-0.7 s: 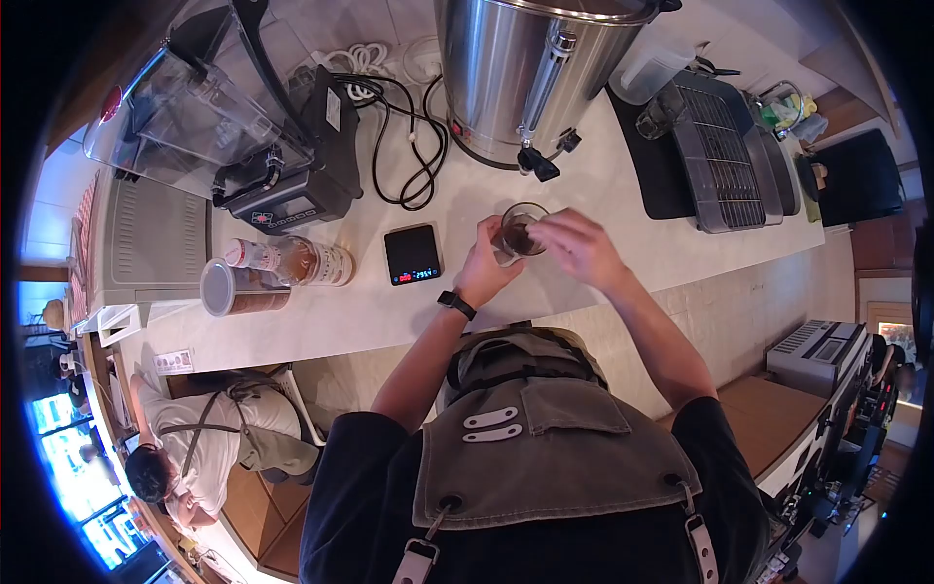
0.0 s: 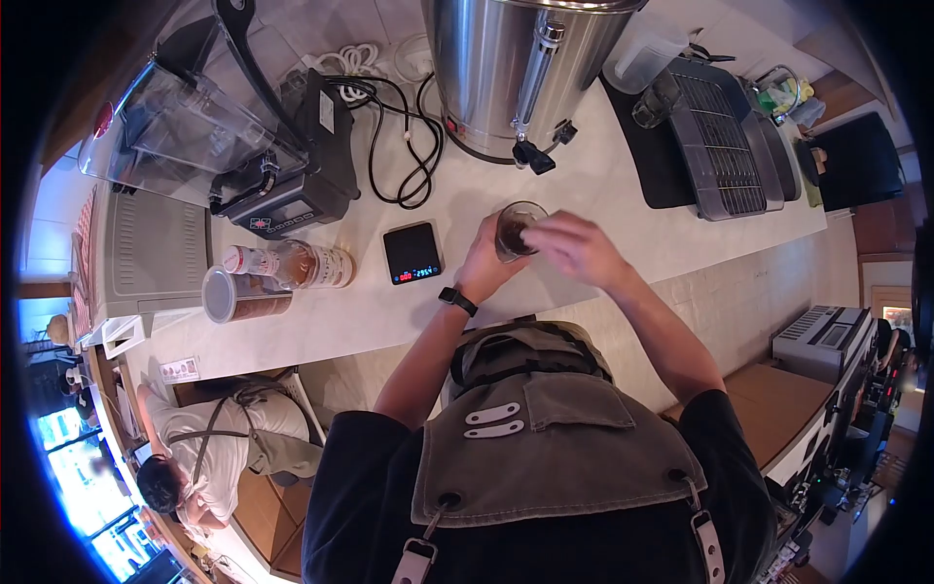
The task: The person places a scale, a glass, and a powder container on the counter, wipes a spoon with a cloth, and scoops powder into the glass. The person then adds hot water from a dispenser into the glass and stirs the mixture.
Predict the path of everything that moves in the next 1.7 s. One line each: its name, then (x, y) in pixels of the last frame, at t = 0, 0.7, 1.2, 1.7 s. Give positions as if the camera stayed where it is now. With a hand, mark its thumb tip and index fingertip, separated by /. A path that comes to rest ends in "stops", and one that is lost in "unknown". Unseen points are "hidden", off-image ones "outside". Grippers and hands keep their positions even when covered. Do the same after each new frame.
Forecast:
right hand: (537, 248)/(532, 235) (542, 249)/(533, 240) (563, 246)/(550, 234) (544, 249)/(536, 238)

